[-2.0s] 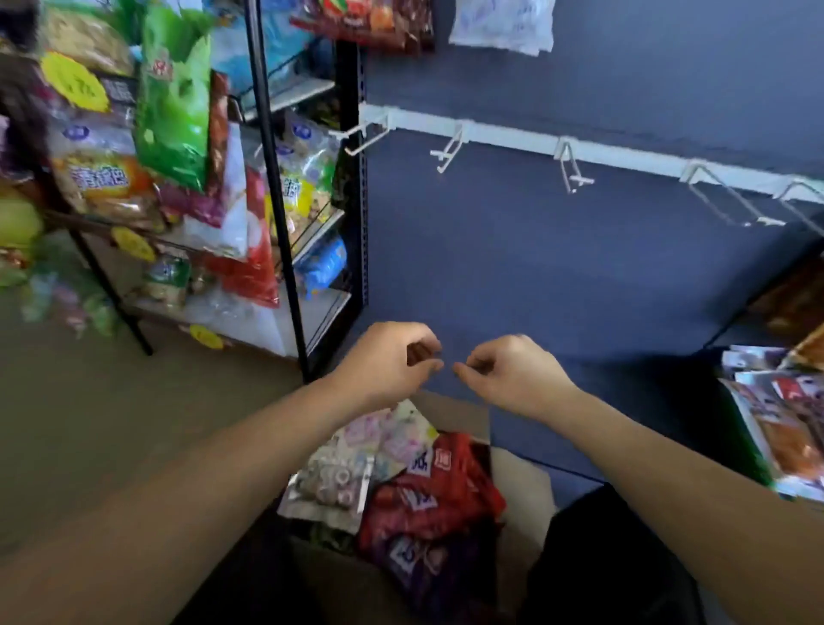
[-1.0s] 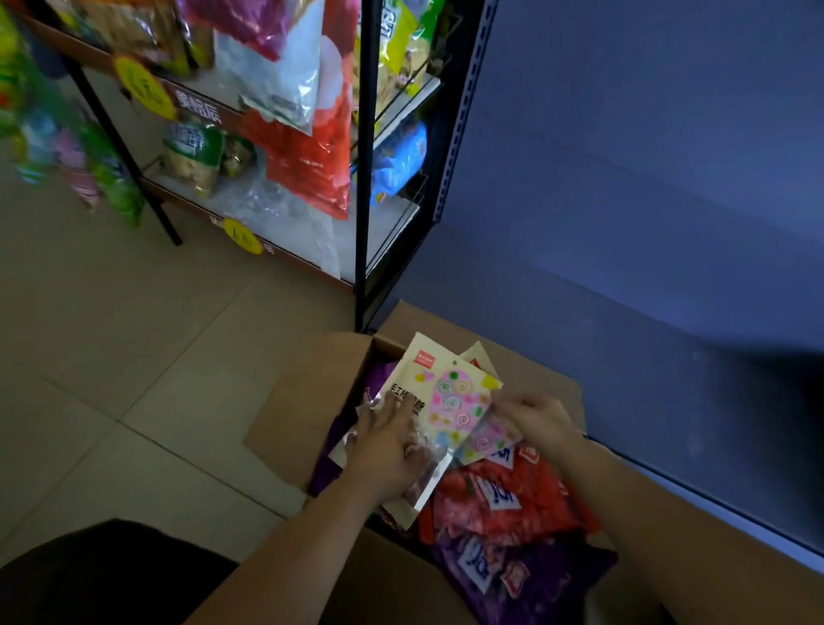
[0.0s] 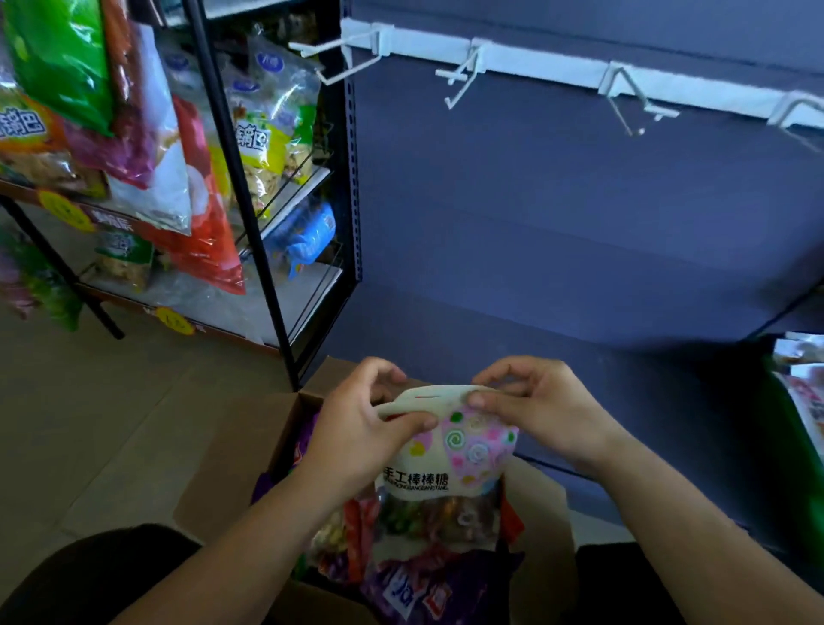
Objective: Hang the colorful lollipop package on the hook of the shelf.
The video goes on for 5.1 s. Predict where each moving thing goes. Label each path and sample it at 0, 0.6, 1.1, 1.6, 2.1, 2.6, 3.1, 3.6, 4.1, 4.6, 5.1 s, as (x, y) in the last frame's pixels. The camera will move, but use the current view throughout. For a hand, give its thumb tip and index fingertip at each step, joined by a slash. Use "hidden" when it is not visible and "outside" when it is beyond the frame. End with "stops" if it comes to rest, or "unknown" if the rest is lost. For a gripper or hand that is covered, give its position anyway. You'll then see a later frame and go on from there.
cream colorful lollipop package: (438, 477) (446, 375) (461, 377) (557, 177) outside outside outside outside outside outside outside
cream colorful lollipop package: (447, 385) (509, 359) (542, 346) (754, 85) outside outside hidden hidden hidden hidden hidden
left hand: (438, 420)/(407, 385) (437, 340)/(444, 343) (455, 314)/(474, 304) outside outside outside unknown
right hand: (471, 401)/(477, 397) (532, 313)/(531, 314) (574, 294)/(574, 297) outside outside outside unknown

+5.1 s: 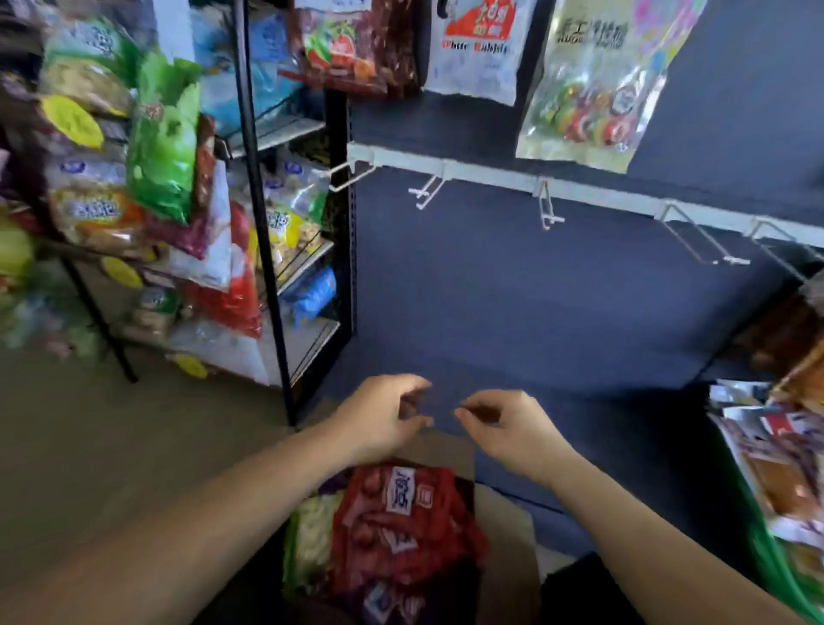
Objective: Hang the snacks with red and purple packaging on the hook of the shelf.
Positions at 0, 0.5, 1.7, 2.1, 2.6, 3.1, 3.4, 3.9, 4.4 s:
red strawberry candy bag: (402, 496) (402, 496) (393, 517) (390, 526) (417, 506) (396, 431) (434, 421) (513, 284) (618, 172)
red strawberry candy bag: (397, 544) (397, 544) (419, 555) (419, 544) (461, 490) (471, 432) (530, 407) (650, 238) outside
left hand: (429, 421)/(428, 388) (387, 566)/(390, 529) (403, 567)/(394, 514) (382, 482)/(376, 467) (408, 459)/(399, 443) (393, 418)/(400, 414) (443, 372)/(450, 371) (565, 180)/(562, 175) outside
right hand: (459, 413)/(463, 428) (452, 516)/(455, 519) (427, 509)/(432, 519) (417, 504)/(423, 507) (431, 454)/(447, 446) (481, 404)/(482, 409) (536, 358)/(536, 357) (646, 149)/(647, 161) outside

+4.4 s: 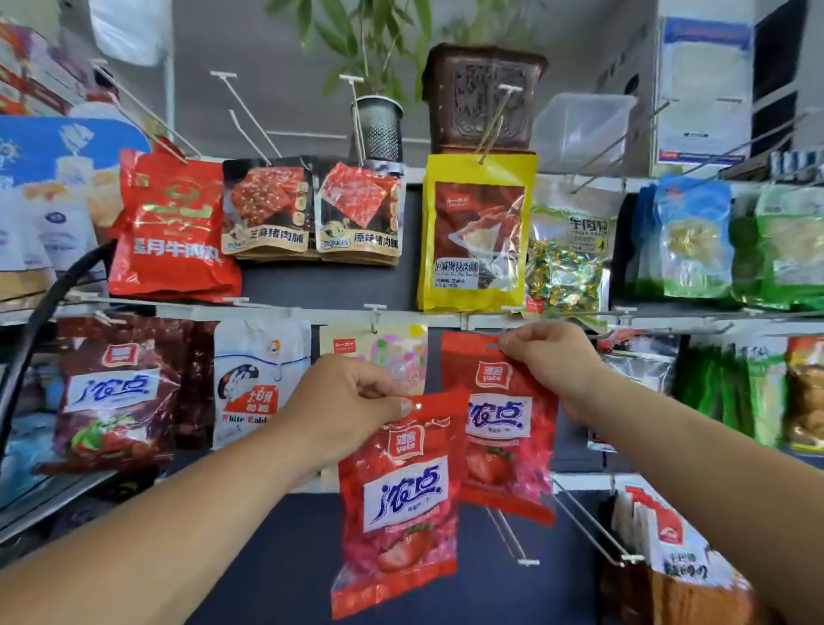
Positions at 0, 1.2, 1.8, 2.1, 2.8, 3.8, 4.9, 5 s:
red strawberry candy bag: (402, 500) (494, 407) (481, 396) (490, 401) stops
left hand: (409, 404)/(408, 402) (490, 323)/(494, 327) (459, 393)/(452, 366) (442, 476)/(428, 442) outside outside outside outside
right hand: (500, 343)/(502, 352) (525, 324)/(539, 343) (481, 411)/(480, 373) (465, 425)/(464, 404) outside outside outside outside

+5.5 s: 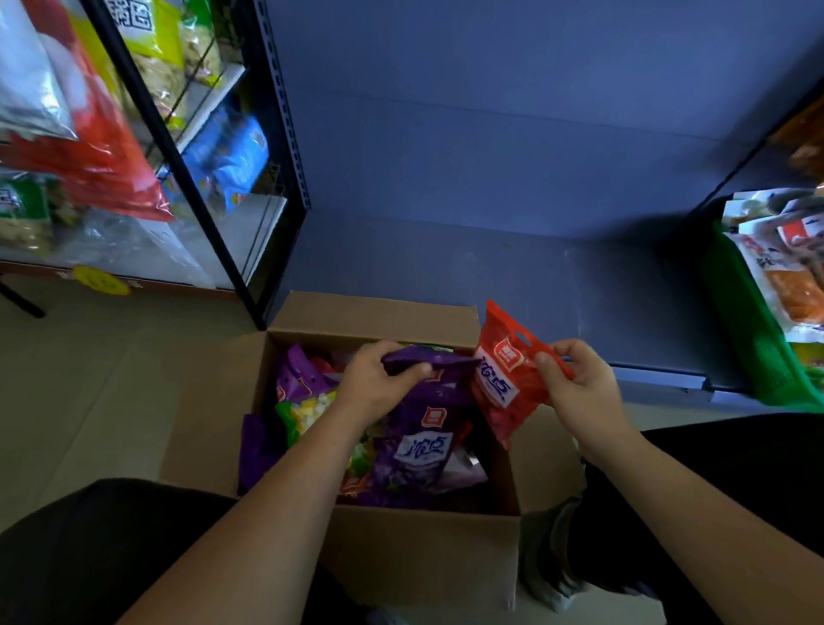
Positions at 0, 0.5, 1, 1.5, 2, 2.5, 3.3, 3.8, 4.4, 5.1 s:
red strawberry candy bag: (509, 374) (498, 372) (497, 375) (503, 365) (569, 297) outside outside outside outside outside
purple grape candy bag: (422, 436) (435, 412) (437, 413) (442, 376) (531, 324) hidden hidden hidden hidden hidden
left hand: (426, 365)/(415, 360) (424, 375)/(417, 364) (454, 374)/(444, 367) (428, 343)/(430, 345) (469, 255)/(483, 258) outside unknown
right hand: (539, 353)/(539, 360) (518, 354)/(508, 361) (507, 357)/(507, 364) (515, 344)/(512, 345) (590, 228)/(590, 233) outside unknown

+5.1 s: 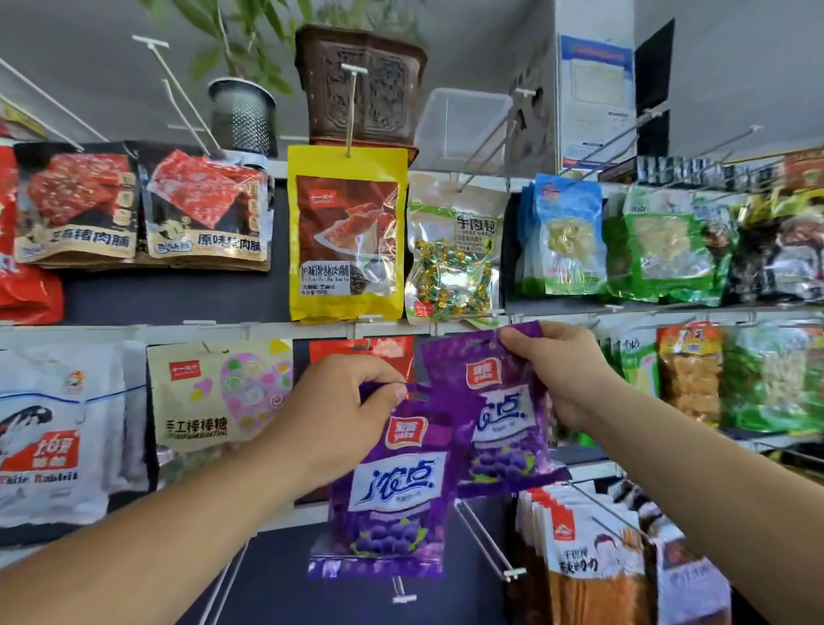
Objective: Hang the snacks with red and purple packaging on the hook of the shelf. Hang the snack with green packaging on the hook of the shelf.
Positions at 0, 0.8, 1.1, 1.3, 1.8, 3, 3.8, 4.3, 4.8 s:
purple grape candy bag: (393, 483) (461, 446) (480, 424) (494, 402) (479, 409) (405, 471) hidden hidden hidden
purple grape candy bag: (496, 412) (515, 405) hidden hidden hidden hidden hidden hidden hidden
left hand: (403, 383)/(411, 392) (444, 358)/(451, 361) (461, 339)/(463, 341) (474, 321)/(478, 325) (443, 351)/(442, 334) outside outside outside outside
right hand: (498, 335)/(498, 343) (496, 335)/(497, 340) (505, 328)/(512, 334) (513, 323)/(508, 342) (505, 352)/(523, 353) outside outside outside outside

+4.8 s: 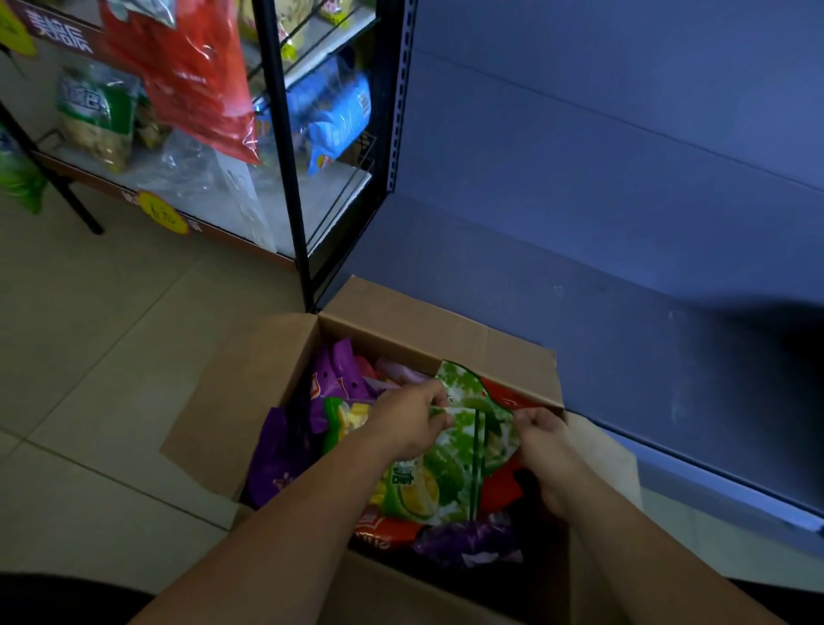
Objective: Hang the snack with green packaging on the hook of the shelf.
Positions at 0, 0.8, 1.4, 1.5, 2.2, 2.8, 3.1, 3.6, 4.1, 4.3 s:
green durian candy bag: (479, 412) (563, 356) (541, 368) (551, 358) (676, 262) outside outside outside outside outside
green durian candy bag: (409, 461) (438, 441) (542, 395) (546, 380) (557, 319) outside outside outside outside outside
green durian candy bag: (476, 461) (531, 419) (574, 358) (581, 347) (640, 262) outside hidden hidden hidden hidden
left hand: (454, 416)/(440, 407) (445, 354)/(383, 364) (525, 269)/(488, 307) (539, 259)/(501, 296) (554, 246)/(511, 249) outside outside outside outside outside
right hand: (515, 409)/(505, 421) (579, 321)/(587, 341) (610, 297)/(610, 297) (605, 298)/(608, 293) (693, 217)/(695, 224) outside outside outside outside outside

